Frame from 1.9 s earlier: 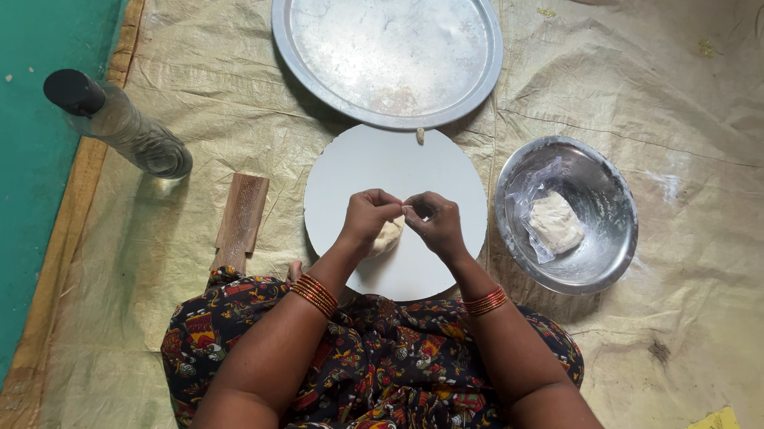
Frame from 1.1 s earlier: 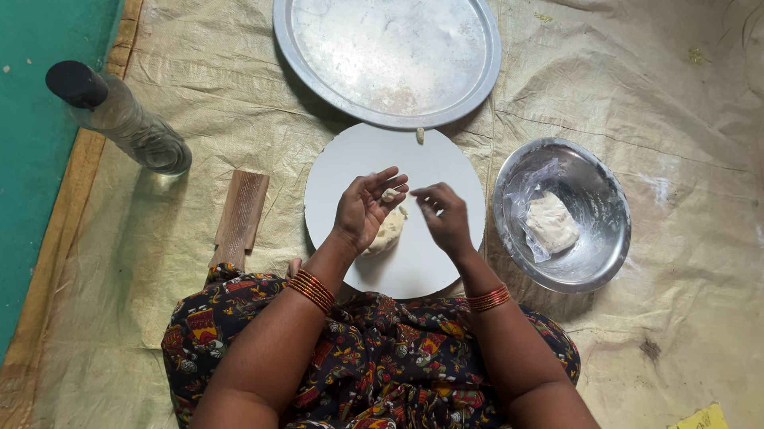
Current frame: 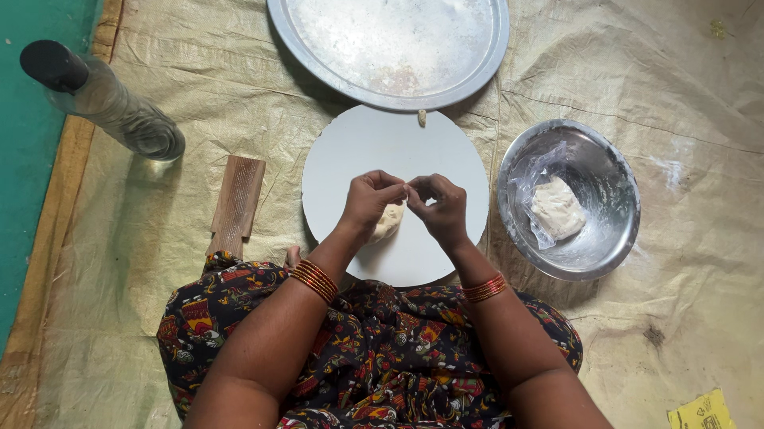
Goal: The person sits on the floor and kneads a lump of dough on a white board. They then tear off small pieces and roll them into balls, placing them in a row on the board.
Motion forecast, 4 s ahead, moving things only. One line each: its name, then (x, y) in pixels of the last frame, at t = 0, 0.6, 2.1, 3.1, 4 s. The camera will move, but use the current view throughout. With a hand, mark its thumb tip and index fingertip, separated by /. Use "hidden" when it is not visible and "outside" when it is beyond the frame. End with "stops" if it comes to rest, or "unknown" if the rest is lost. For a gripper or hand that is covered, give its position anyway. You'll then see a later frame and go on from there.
left hand: (408, 187)/(403, 185) (393, 180)/(402, 173) (408, 215)/(407, 168) (352, 185)/(392, 171) (356, 181)/(401, 170)
right hand: (407, 190)/(410, 187) (410, 205)/(410, 202) (387, 215)/(403, 168) (370, 268)/(370, 205) (375, 218)/(385, 171)

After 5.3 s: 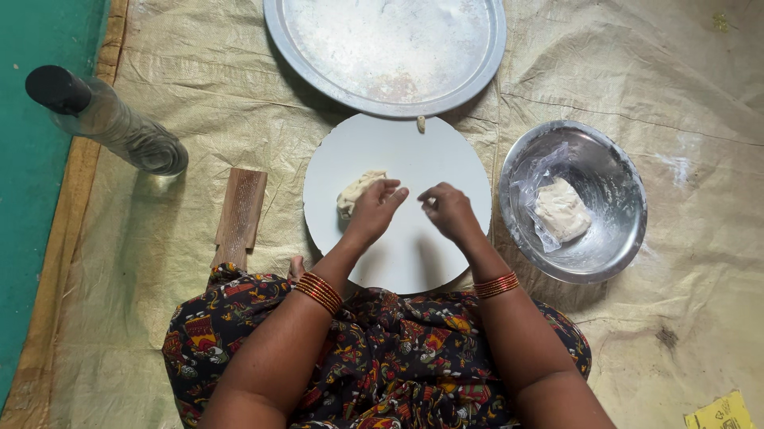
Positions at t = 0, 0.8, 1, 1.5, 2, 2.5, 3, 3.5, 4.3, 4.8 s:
large dough lump: (357, 194) (379, 205) (382, 208) (381, 209) (380, 208) (385, 210) (387, 212) (387, 209) (359, 214) (359, 214)
small dough ball: (430, 201) (409, 147) stops
small dough ball: hidden hidden hidden hidden (438, 174) (401, 195) (402, 203) (447, 161) hidden hidden
left hand: (405, 191)/(396, 185) (385, 213)/(378, 201) (387, 218)/(381, 201) (388, 220)/(383, 201) (383, 219)/(379, 187) (396, 214)/(390, 203) (395, 210)/(392, 204) (398, 205)/(393, 185) (425, 219)/(419, 169) (379, 233)/(398, 177)
right hand: (421, 205)/(419, 200) (401, 217)/(400, 185) (395, 213)/(392, 204) (398, 217)/(401, 213) (447, 191)/(439, 173) (400, 213)/(400, 189) (400, 206)/(401, 196) (456, 175)/(451, 160) (404, 223)/(406, 170) (388, 251)/(376, 193)

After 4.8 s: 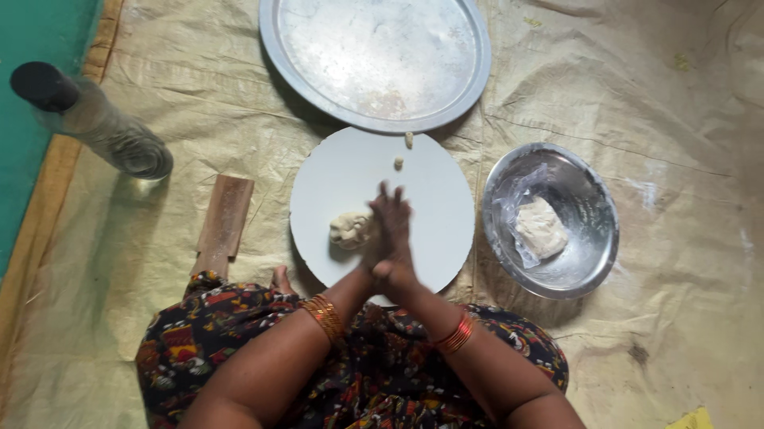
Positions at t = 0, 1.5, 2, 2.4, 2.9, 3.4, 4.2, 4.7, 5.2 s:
small dough ball: hidden hidden hidden hidden hidden (395, 219) (402, 200) (400, 199) (392, 196)
left hand: (371, 248)/(390, 193) (360, 213)/(401, 188) (367, 211)/(413, 198) (363, 201)/(406, 190) (368, 201)/(409, 191) (348, 181)/(416, 186) (395, 197)/(403, 193) (397, 200)/(400, 196) (395, 197)/(395, 187)
right hand: (380, 267)/(369, 208) (369, 259)/(385, 195) (391, 242)/(402, 180) (388, 236)/(402, 177) (383, 261)/(381, 197) (428, 186)/(426, 168) (405, 205)/(406, 195) (402, 209)/(401, 198) (407, 193)/(408, 189)

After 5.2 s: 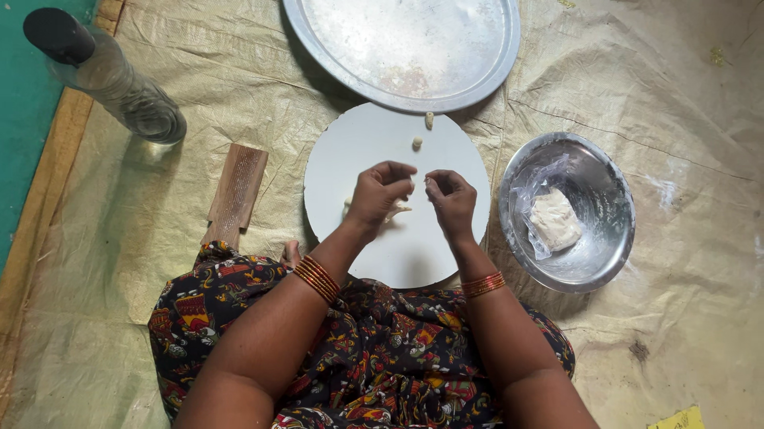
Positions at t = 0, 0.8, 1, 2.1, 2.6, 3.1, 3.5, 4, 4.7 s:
small dough ball: (412, 181) (400, 179) (405, 185) hidden hidden hidden hidden hidden (426, 168)
left hand: (415, 183)/(415, 173) (404, 182)/(409, 155) (405, 188)/(407, 148) (358, 156)/(403, 151) (349, 181)/(395, 168) (323, 199)/(387, 177) (340, 188)/(395, 175) (300, 159)/(335, 149) (357, 205)/(350, 203)
right hand: (425, 180)/(426, 175) (419, 188)/(417, 174) (411, 196)/(412, 175) (391, 212)/(396, 189) (384, 267)/(404, 196) (344, 294)/(360, 205) (373, 267)/(393, 191) (398, 209)/(397, 196) (403, 218)/(403, 209)

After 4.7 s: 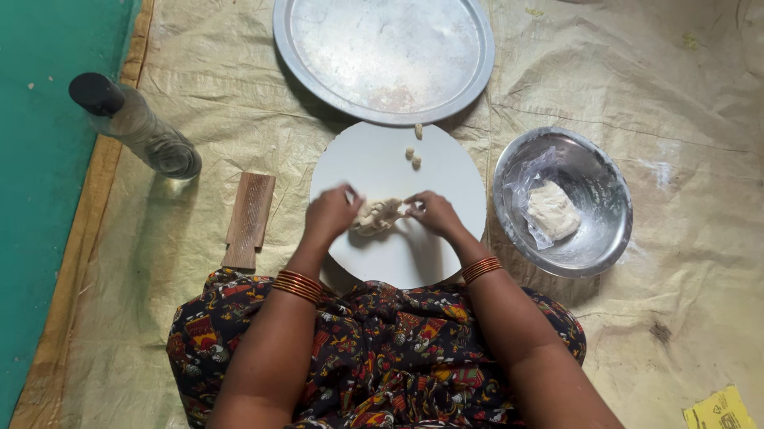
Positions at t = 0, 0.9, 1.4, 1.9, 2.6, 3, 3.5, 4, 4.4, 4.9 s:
left hand: (360, 202)/(355, 202) (344, 282)/(339, 284) (298, 262)/(291, 267) (278, 244)/(272, 245) (322, 268)/(310, 258) (372, 271)/(362, 269) (392, 274)/(394, 251) (398, 302)/(374, 303) (399, 306)/(380, 312) (407, 305)/(394, 312)
right hand: (406, 212)/(406, 205) (407, 216)/(407, 207) (403, 219)/(403, 207) (401, 220)/(402, 207) (387, 228)/(387, 213) (402, 215)/(406, 201) (405, 210)/(408, 197) (399, 236)/(396, 224) (391, 233)/(390, 227) (405, 211)/(410, 209)

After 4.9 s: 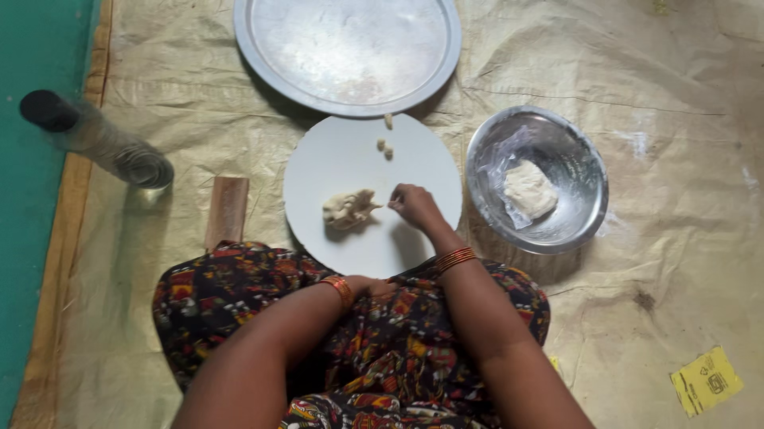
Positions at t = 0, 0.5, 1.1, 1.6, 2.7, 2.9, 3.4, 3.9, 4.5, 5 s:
large dough lump: (349, 209) (349, 209) (363, 208) (361, 205) (363, 201) (364, 202) (357, 204) (319, 195) stops
small dough piece: hidden hidden (374, 200) (412, 163) (397, 191) (381, 198) (422, 166) hidden hidden hidden
left hand: (400, 293)/(389, 300) (380, 284)/(375, 277) (365, 204)/(363, 205) (356, 198)/(355, 201) (374, 203)/(365, 184) (375, 207)/(370, 194) (383, 192)/(374, 175) (371, 171)/(391, 162) (332, 161)/(373, 152) (337, 165)/(377, 162)
right hand: (389, 203)/(394, 200) (378, 204)/(377, 187) (375, 201)/(372, 195) (408, 168)/(405, 160) (394, 188)/(389, 181) (381, 199)/(379, 195) (418, 165)/(417, 154) (376, 179)/(382, 143) (347, 244)/(347, 177) (345, 228)/(347, 167)

